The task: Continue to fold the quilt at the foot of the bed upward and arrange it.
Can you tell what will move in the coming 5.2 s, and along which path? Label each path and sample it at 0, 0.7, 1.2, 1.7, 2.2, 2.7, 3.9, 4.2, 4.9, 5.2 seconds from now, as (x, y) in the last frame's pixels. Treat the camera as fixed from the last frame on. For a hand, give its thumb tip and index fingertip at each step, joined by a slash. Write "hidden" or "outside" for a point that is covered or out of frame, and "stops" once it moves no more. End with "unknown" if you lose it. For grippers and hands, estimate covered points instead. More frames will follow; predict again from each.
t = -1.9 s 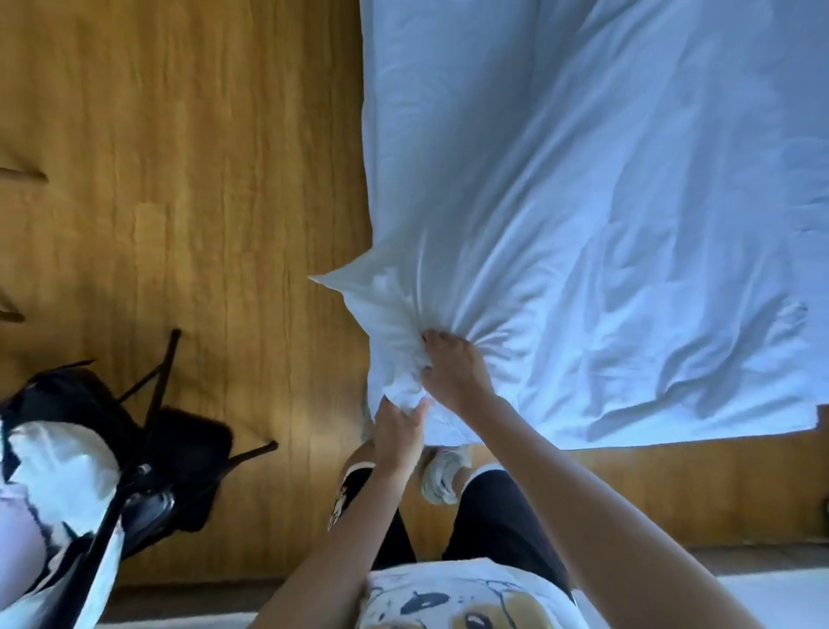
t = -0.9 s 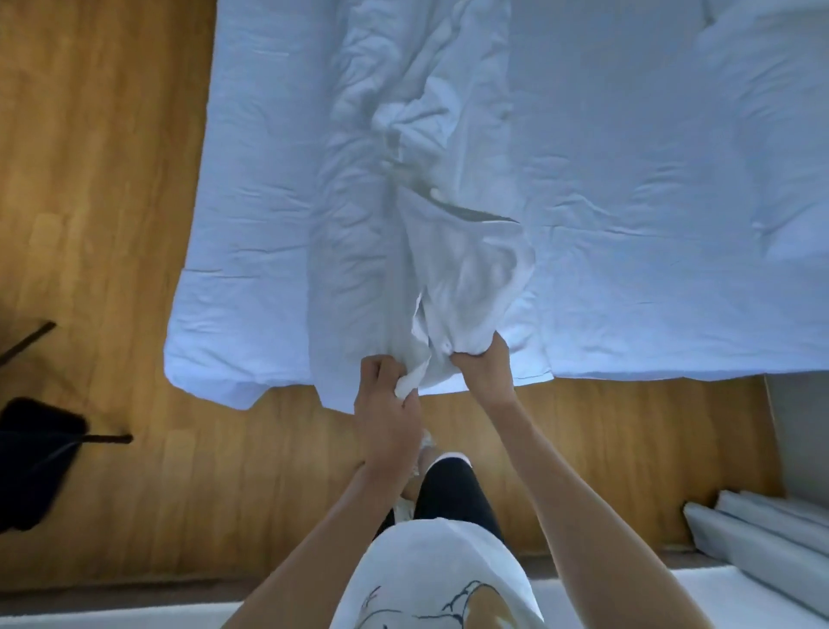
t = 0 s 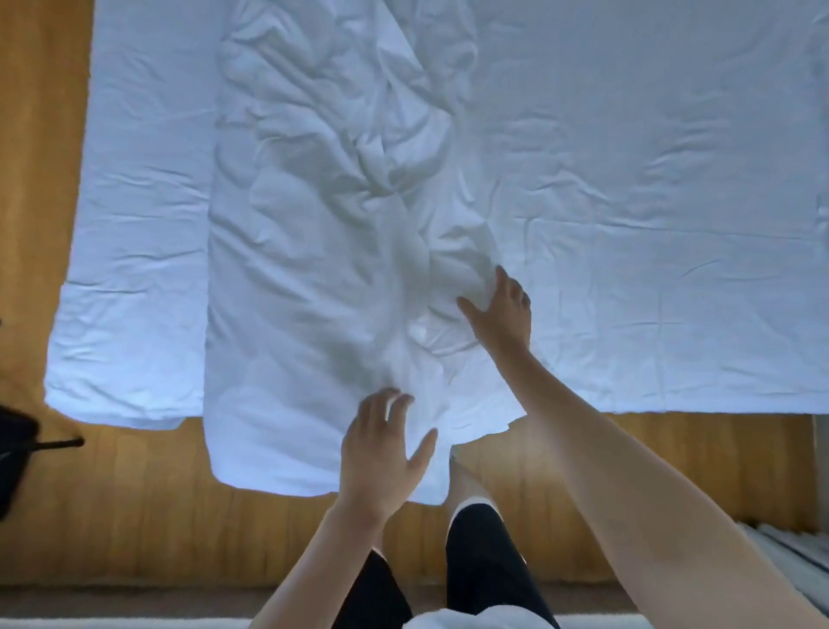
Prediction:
white quilt: (350, 233) (367, 284) (360, 278) (360, 308) (321, 344) (333, 327) (339, 160) (348, 99) (352, 55) (351, 62)
left hand: (436, 430)/(410, 402) (344, 347)/(353, 338) (440, 366)/(443, 354) (238, 394)/(238, 381) (223, 424)/(211, 422) (228, 436)/(193, 420) (377, 354)/(390, 320) (317, 75)/(296, 52) (385, 118)/(355, 95) (383, 112)/(354, 96)
right hand: (460, 300)/(500, 271) (471, 373)/(473, 387) (525, 326)/(532, 312) (439, 386)/(497, 366) (436, 432)/(439, 441) (472, 410)/(492, 388) (356, 183)/(357, 149) (367, 96)/(377, 63) outside outside

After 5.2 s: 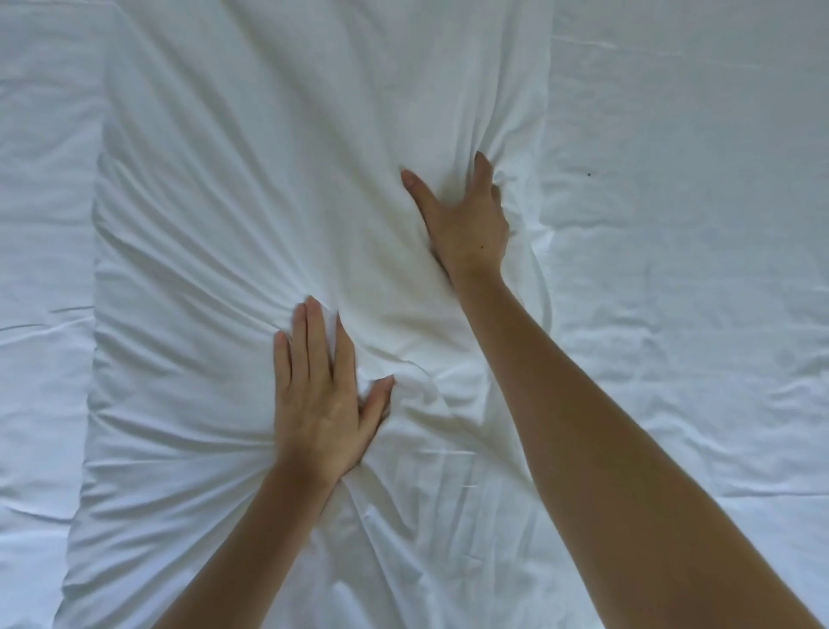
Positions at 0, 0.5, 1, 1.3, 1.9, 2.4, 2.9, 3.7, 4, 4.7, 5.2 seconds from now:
white quilt: (324, 272) (326, 271) (345, 274) (345, 278) (354, 315) (411, 307) (373, 317) (368, 368) (357, 369) (348, 465) outside
left hand: (384, 362)/(330, 322) (373, 353)/(317, 311) (406, 354)/(356, 295) (450, 351)/(426, 301) (481, 281)/(434, 205) (426, 272)/(425, 243) (511, 338)/(489, 269) (308, 288)/(276, 230) (239, 334)/(187, 282) outside outside
right hand: (407, 170)/(479, 154) (368, 218)/(398, 220) (489, 171)/(512, 162) (491, 252)/(511, 255) (473, 409)/(455, 343) (446, 229)/(423, 258) (450, 277)/(448, 260) (435, 256)/(459, 192) (381, 430)/(404, 376) outside/(502, 563) outside

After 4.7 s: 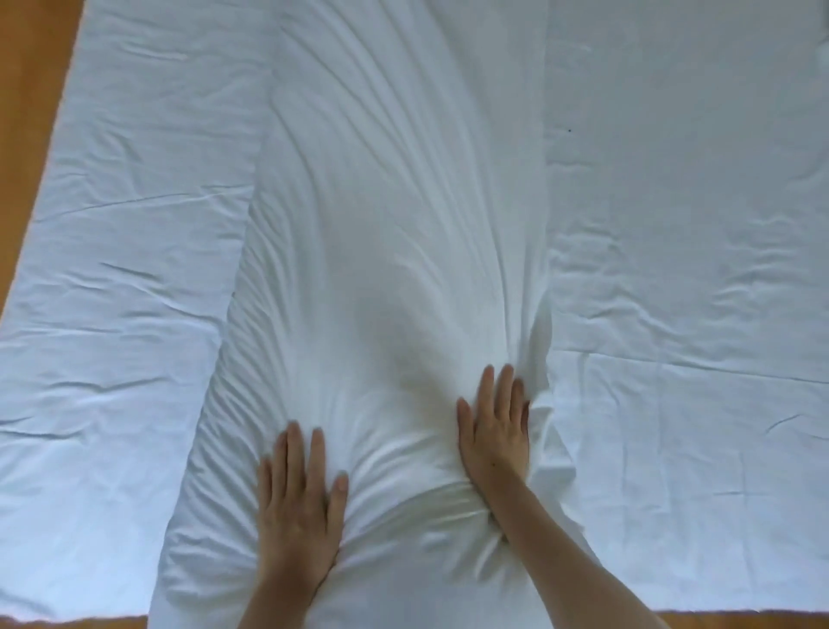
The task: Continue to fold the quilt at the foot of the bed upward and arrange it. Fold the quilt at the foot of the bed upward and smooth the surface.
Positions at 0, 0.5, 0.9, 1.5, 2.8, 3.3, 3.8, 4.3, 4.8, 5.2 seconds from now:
white quilt: (389, 272) (371, 418) (361, 474) (532, 125) stops
left hand: (340, 471)/(313, 436) (283, 541)/(264, 492) (242, 616)/(217, 561) outside outside outside outside outside outside outside
right hand: (463, 402)/(491, 375) (408, 521)/(444, 469) (431, 602)/(469, 553) outside/(362, 627) outside outside outside outside outside outside

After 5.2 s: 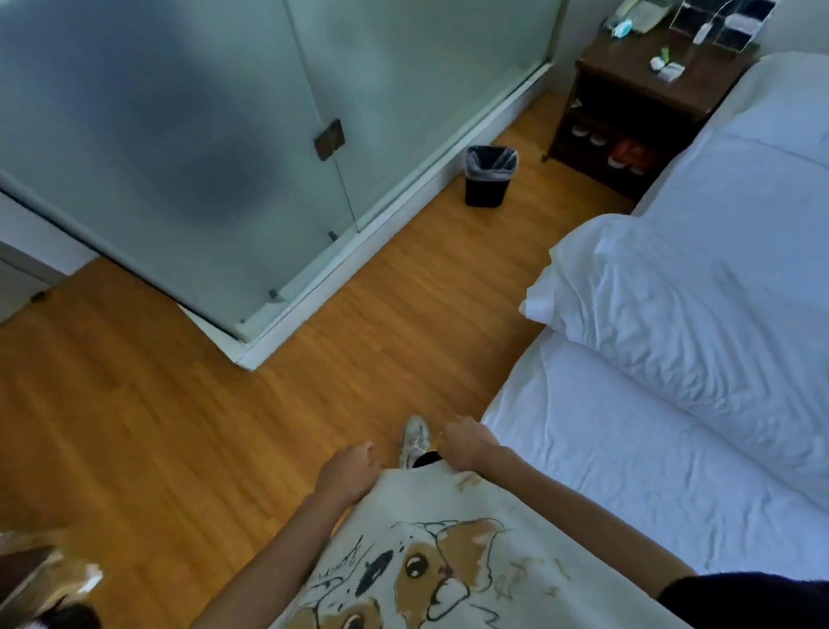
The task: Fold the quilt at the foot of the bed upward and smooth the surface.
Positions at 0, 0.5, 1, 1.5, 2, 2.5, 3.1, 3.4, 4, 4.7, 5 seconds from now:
white quilt: (706, 344) (706, 344) (706, 344) (706, 344) (706, 344) (706, 344) (614, 289) (616, 277) (621, 278) (620, 284) (624, 273)
left hand: (380, 455)/(373, 445) (391, 265)/(394, 269) (467, 190)/(470, 197) (512, 193)/(514, 203) (554, 233)/(557, 244) (570, 285)/(570, 294) (565, 306)/(570, 317) (570, 300)/(580, 314) (596, 308)/(613, 314) (589, 303)/(606, 310) (593, 291)/(614, 297)
right hand: (445, 441)/(449, 448) (455, 291)/(453, 297) (485, 241)/(484, 248) (525, 250)/(525, 262) (520, 283)/(517, 292) (525, 312)/(529, 323) (462, 279)/(458, 274) (500, 269)/(494, 283) (560, 331)/(557, 324) (469, 289)/(477, 296) (543, 292)/(546, 310)

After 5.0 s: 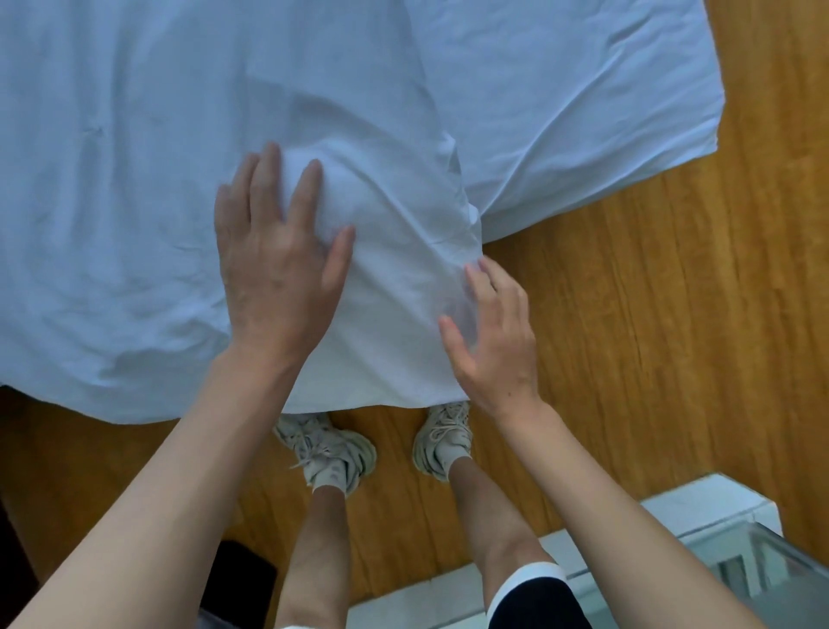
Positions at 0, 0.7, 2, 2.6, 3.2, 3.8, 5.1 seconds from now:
white quilt: (214, 201) (253, 198) (249, 173) (249, 179) (263, 185) (189, 134) outside
left hand: (341, 218)/(302, 167) (38, 329)/(29, 322) (53, 343)/(90, 332) (40, 385)/(76, 414) (0, 247)/(65, 249) outside outside
right hand: (445, 310)/(471, 261) (410, 225)/(481, 209) (422, 181)/(469, 176) (415, 187)/(442, 191) (397, 163)/(421, 153) (352, 158)/(382, 129) outside

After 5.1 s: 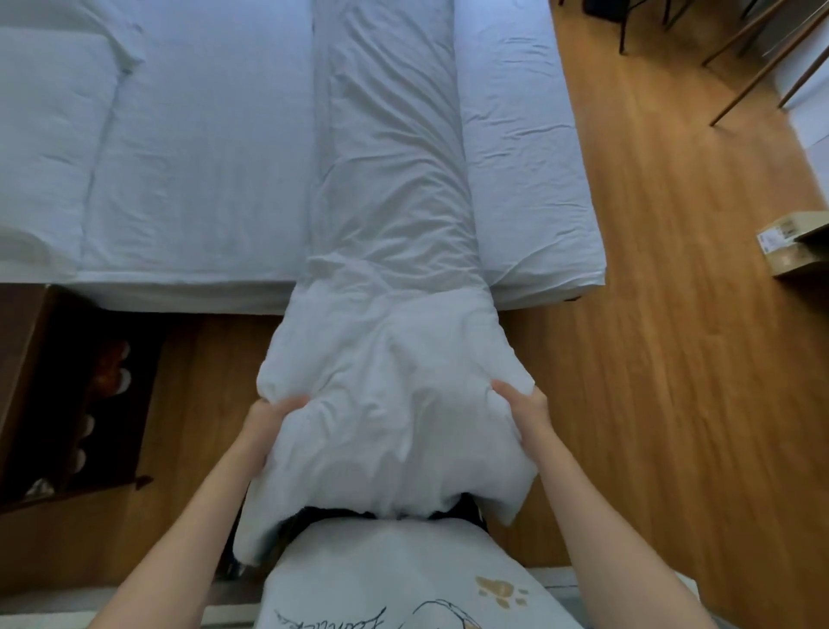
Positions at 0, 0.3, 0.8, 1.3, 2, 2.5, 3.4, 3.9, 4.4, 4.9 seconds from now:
white quilt: (392, 259) (385, 184) (394, 94) (398, 70) (387, 83) (386, 75) (393, 131) (385, 113) (382, 119) (361, 71)
left hand: (312, 396)/(301, 395) (293, 251)/(302, 259) (308, 168)/(294, 172) (322, 103)/(308, 110) (355, 197)/(373, 207) (334, 45)/(342, 32) (379, 122)/(359, 123) (339, 114)/(327, 105) (333, 120)/(314, 126) (339, 70)/(343, 67)
right hand: (490, 381)/(501, 375) (495, 252)/(502, 269) (482, 183)/(492, 180) (466, 101)/(468, 116) (438, 141)/(438, 136) (426, 73)/(444, 61) (424, 138)/(446, 127) (413, 110)/(430, 91) (345, 117)/(358, 114) (339, 39)/(351, 44)

